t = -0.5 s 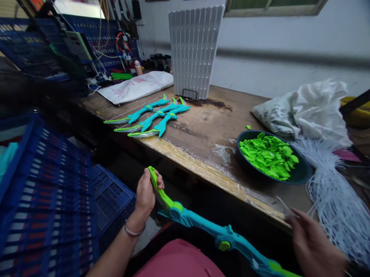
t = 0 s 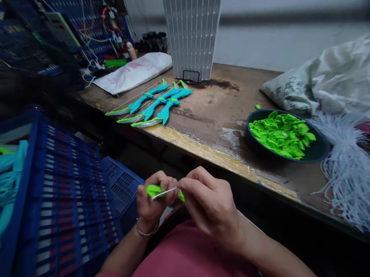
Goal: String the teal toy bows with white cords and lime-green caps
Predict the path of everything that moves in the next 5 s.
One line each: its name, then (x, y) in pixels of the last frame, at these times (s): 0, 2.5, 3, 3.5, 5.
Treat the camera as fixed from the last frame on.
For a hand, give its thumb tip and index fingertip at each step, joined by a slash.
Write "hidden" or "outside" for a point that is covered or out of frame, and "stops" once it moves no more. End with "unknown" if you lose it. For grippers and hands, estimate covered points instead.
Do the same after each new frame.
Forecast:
teal and green toy bow: (180, 197) (177, 208) (232, 236) (196, 216) (219, 216)
white cord: (166, 192) (261, 214) (205, 182) (270, 216) (278, 215)
left hand: (138, 186)/(164, 194) (165, 175)/(176, 176) (179, 171)/(182, 168) (181, 168)/(182, 173) (188, 164)/(185, 169)
right hand: (184, 192)/(173, 192) (170, 184)/(168, 179) (206, 140)/(201, 146) (188, 171)/(187, 177) (193, 166)/(186, 165)

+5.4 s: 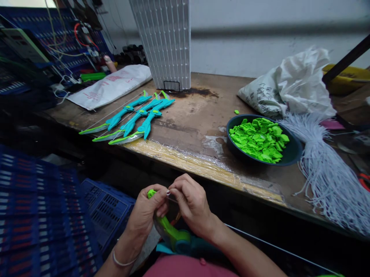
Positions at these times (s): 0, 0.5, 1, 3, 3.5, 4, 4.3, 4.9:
teal and green toy bow: (202, 249) (204, 251) (218, 256) (164, 119) stops
white cord: (254, 239) (259, 241) (272, 253) hidden hidden hidden hidden hidden
teal and green toy bow: hidden hidden hidden hidden hidden (77, 114) (195, 163) (211, 161)
left hand: (167, 188)/(166, 197) (167, 189)/(165, 202) (170, 192)/(166, 205) unknown
right hand: (174, 189)/(170, 195) (167, 197)/(164, 197) (191, 205)/(187, 209) unknown

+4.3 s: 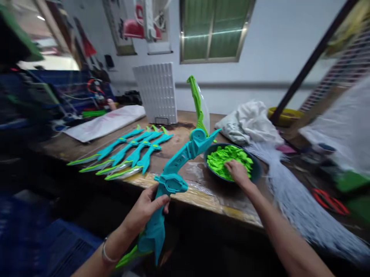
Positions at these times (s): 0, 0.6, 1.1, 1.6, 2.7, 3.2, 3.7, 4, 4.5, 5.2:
teal and green toy bow: (169, 183) (186, 183) (190, 191) (192, 196) hidden hidden (167, 185) (160, 179) (168, 180) (178, 187)
lime-green cap: hidden (228, 172) (194, 197) (198, 196) hidden hidden (161, 183) hidden hidden hidden
lime-green cap: hidden hidden hidden hidden hidden hidden hidden hidden (206, 168) (181, 189)
left hand: (168, 194)/(167, 196) (188, 188)/(184, 189) (194, 195)/(193, 198) (198, 201)/(196, 203) unknown
right hand: (225, 163)/(225, 168) (230, 161)/(232, 165) (203, 211)/(195, 205) (203, 206)/(199, 202) unknown

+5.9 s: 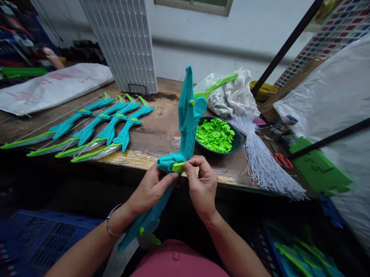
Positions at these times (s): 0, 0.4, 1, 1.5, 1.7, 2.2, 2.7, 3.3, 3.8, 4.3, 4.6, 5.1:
teal and green toy bow: (172, 163) (173, 165) (174, 171) (177, 170) (179, 174) (180, 172) (179, 172) (178, 174) (177, 168) (182, 162) (185, 163) (187, 166)
lime-green cap: (178, 167) (177, 169) (177, 175) (180, 174) (180, 180) (182, 177) (181, 178) (179, 179) (178, 172) (183, 164) (191, 166) (197, 169)
left hand: (179, 171)/(181, 165) (178, 174)/(181, 163) (179, 177)/(184, 172) (181, 176)/(183, 172) (183, 180)/(183, 173) (184, 178)/(188, 175) (183, 179)/(187, 177) (179, 182)/(182, 176) (180, 172)/(183, 171) (184, 174)/(186, 166) (189, 174)/(189, 174) (189, 175)/(191, 173)
right hand: (186, 163)/(186, 168) (185, 168)/(184, 171) (180, 172)/(188, 158) (185, 172)/(191, 158) (185, 177)/(193, 160) (187, 176)/(193, 158) (185, 178)/(192, 157) (184, 178)/(189, 162) (182, 171)/(192, 154) (189, 173)/(184, 162) (193, 170)/(191, 164) (199, 173)/(199, 163)

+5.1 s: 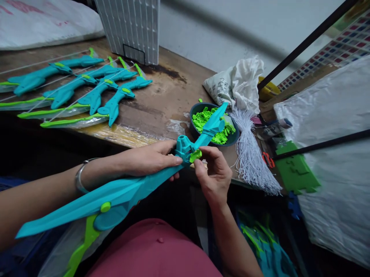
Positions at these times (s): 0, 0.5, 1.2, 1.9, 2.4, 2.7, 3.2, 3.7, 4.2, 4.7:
teal and green toy bow: (185, 151) (185, 153) (186, 157) (180, 165) (178, 170) (180, 176) (168, 169) (164, 165) (173, 195) (159, 205)
lime-green cap: hidden hidden hidden hidden hidden hidden hidden (163, 165) (174, 196) (159, 208)
lime-green cap: (195, 155) (196, 159) (193, 161) (183, 171) (179, 179) (180, 185) (170, 172) hidden hidden hidden
white cord: hidden hidden hidden hidden hidden hidden hidden (238, 160) (206, 177) hidden
left hand: (186, 161)/(187, 159) (185, 163)/(187, 160) (185, 170)/(188, 165) (187, 174)/(179, 170) (178, 181)/(181, 172) (176, 188)/(186, 173) (159, 170)/(166, 167) (165, 173)/(157, 143) (171, 204)/(172, 186) (151, 220)/(161, 197)
right hand: (197, 160)/(198, 150) (196, 163)/(199, 154) (192, 168)/(195, 158) (182, 172)/(225, 142) (180, 186)/(187, 167) (179, 189)/(184, 172) (224, 161)/(226, 161) (235, 169)/(231, 169) (166, 211)/(167, 215) unknown

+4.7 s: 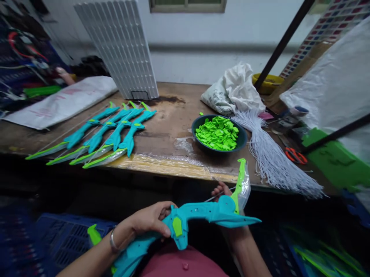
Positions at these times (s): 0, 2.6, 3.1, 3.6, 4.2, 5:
teal and green toy bow: (177, 223) hidden hidden (172, 220) (185, 217) (195, 223)
lime-green cap: (177, 226) hidden hidden hidden (185, 224) (195, 233)
white cord: hidden (230, 216) (229, 216) (222, 220) (233, 212) (251, 197)

